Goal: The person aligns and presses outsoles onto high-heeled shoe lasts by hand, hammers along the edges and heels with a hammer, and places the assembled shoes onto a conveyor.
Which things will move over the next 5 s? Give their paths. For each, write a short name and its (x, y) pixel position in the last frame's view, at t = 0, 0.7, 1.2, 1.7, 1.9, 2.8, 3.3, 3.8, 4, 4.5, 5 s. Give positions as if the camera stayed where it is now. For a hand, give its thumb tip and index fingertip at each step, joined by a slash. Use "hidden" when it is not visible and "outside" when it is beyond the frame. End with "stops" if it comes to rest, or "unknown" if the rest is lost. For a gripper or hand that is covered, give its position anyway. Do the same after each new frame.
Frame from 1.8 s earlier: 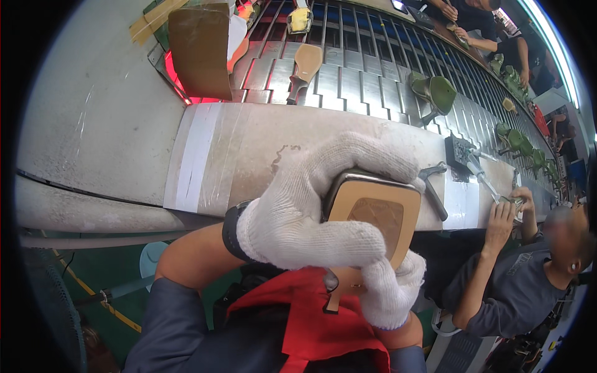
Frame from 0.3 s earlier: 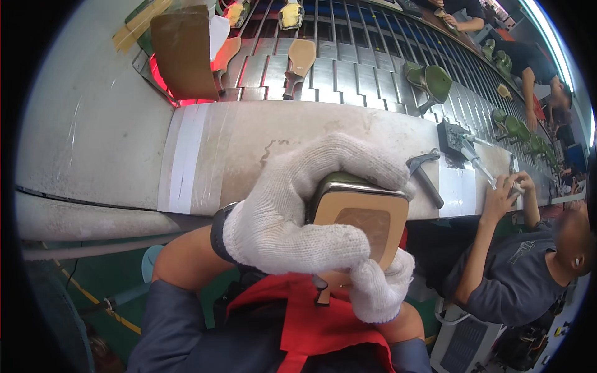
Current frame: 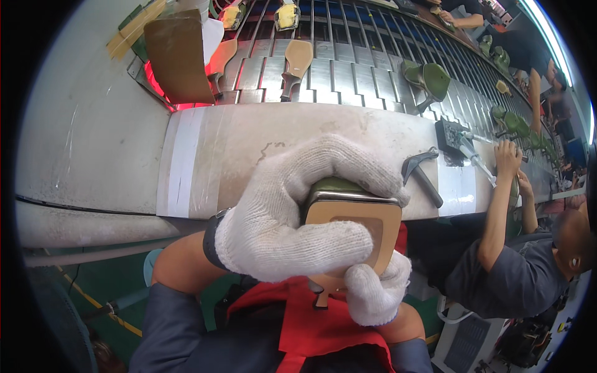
green shoe last with silver high-heeled sandal and tan outsole: (350, 233) (363, 222) (358, 228) (359, 208) (362, 208) (296, 249) (254, 236) (240, 201) (282, 213) (273, 196) (256, 189)
left hand: (365, 238)/(373, 180) (369, 248)/(392, 164) (322, 162)/(391, 174) (351, 103)/(392, 136) (366, 126)/(394, 125) (272, 209)/(271, 194) (255, 185)/(235, 164) (242, 129)/(244, 114) (255, 90)/(299, 92) (240, 87)/(281, 119) (211, 111)/(293, 139)
right hand: (346, 266)/(322, 259) (365, 247)/(334, 233) (372, 252)/(337, 218) (381, 232)/(339, 203) (388, 223)/(345, 193) (279, 278)/(282, 265) (250, 266)/(256, 254) (275, 225)/(310, 184) (313, 178)/(340, 99) (302, 233)/(319, 212) (274, 199)/(262, 170)

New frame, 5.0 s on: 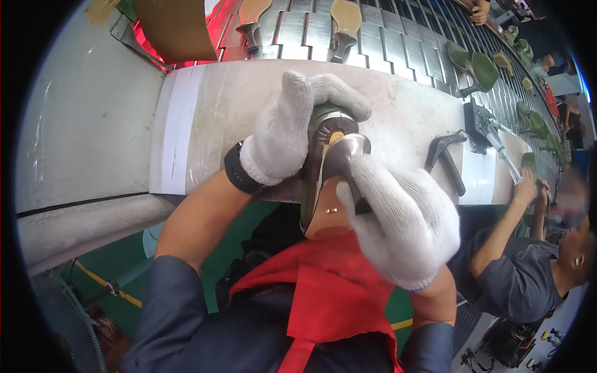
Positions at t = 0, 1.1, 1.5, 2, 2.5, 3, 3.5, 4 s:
green shoe last with silver high-heeled sandal and tan outsole: (328, 177) (313, 170) (344, 177) (350, 174) (350, 173) (347, 170) (334, 184) (333, 181)
left hand: (273, 68)/(357, 112) (306, 71)/(328, 85) (368, 82)/(377, 77) (371, 83)/(380, 98) (378, 100)/(380, 93) (363, 146)/(371, 94) (315, 215)/(314, 156) (319, 223)/(320, 170)
right hand: (346, 189)/(349, 160) (353, 135)/(354, 132) (366, 111)/(373, 95) (359, 161)/(361, 149) (347, 140)/(364, 115) (360, 180)/(366, 145) (348, 198)/(356, 139) (327, 211)/(349, 144)

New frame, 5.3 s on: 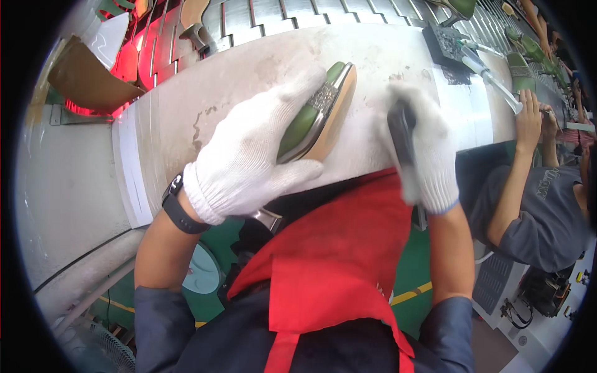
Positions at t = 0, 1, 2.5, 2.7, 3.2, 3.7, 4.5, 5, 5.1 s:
green shoe last with silver high-heeled sandal and tan outsole: (300, 135) (308, 138) (284, 145) (286, 148) (297, 138) (302, 141) (295, 123) (269, 137) (269, 141)
dark metal shoemaker's hammer: (404, 140) (411, 110) (316, 229) (307, 230) (401, 168) (400, 136) (402, 70) (496, 268) (462, 318)
left hand: (303, 164)/(310, 73) (299, 183)/(320, 91) (274, 130)/(290, 101) (278, 131)/(292, 101) (316, 153)/(311, 84) (319, 145)/(315, 97) (314, 128)/(299, 71) (330, 170)/(314, 8) (355, 186)/(328, 17)
right hand: (404, 113)/(400, 84) (373, 105)/(373, 87) (294, 211)/(289, 184) (280, 223)/(274, 191) (361, 168)/(359, 129) (350, 128)/(350, 101) (380, 53)/(367, 52) (421, 238)/(436, 142) (374, 330)/(436, 219)

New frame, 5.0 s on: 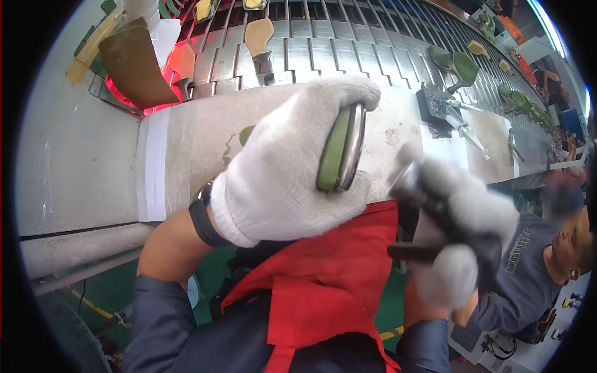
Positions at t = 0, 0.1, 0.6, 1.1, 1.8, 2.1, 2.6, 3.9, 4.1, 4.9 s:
green shoe last with silver high-heeled sandal and tan outsole: (331, 149) (330, 152) (290, 200) (280, 180) (279, 177) (280, 176) (280, 178) (283, 194) (286, 196) (285, 187)
dark metal shoemaker's hammer: (457, 228) (441, 249) (423, 252) (371, 232) (370, 235) (365, 248) (371, 237) (366, 184) (362, 172) (351, 168)
left hand: (357, 176)/(370, 92) (369, 189)/(376, 98) (332, 232)/(342, 185) (294, 203)/(294, 180) (294, 202)/(296, 183) (295, 200)/(297, 181) (295, 200)/(298, 180) (302, 230)/(295, 220) (304, 238)/(299, 226) (278, 194)/(284, 167)
right hand: (408, 210)/(415, 161) (388, 264)/(415, 187) (378, 275)/(386, 213) (344, 226)/(339, 207) (327, 241)/(332, 212) (319, 249)/(320, 226) (361, 229)/(360, 198) (329, 185)/(330, 175) (326, 170)/(327, 164) (347, 131)/(328, 148)

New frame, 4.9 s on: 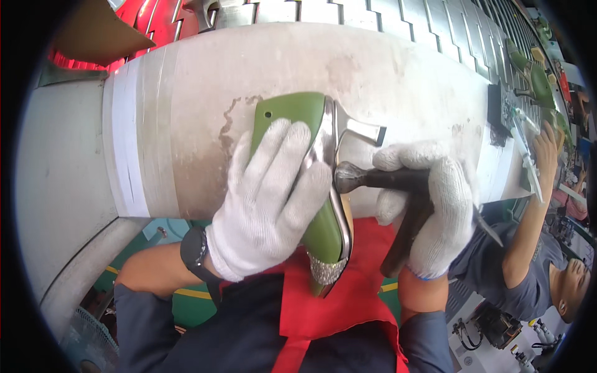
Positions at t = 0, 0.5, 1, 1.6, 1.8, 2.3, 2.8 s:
green shoe last with silver high-heeled sandal and tan outsole: (315, 186) (316, 191) (339, 183) (432, 41) outside outside outside
dark metal shoemaker's hammer: (415, 184) (416, 160) (448, 257) (460, 148) stops
left hand: (302, 189)/(320, 166) (303, 184)/(326, 155) (351, 203)/(391, 189) outside/(451, 7) outside outside outside
right hand: (443, 154)/(396, 152) (433, 137)/(393, 138) (488, 279)/(475, 247) (382, 154)/(492, 96) (457, 6)/outside outside (417, 20)/(397, 19)

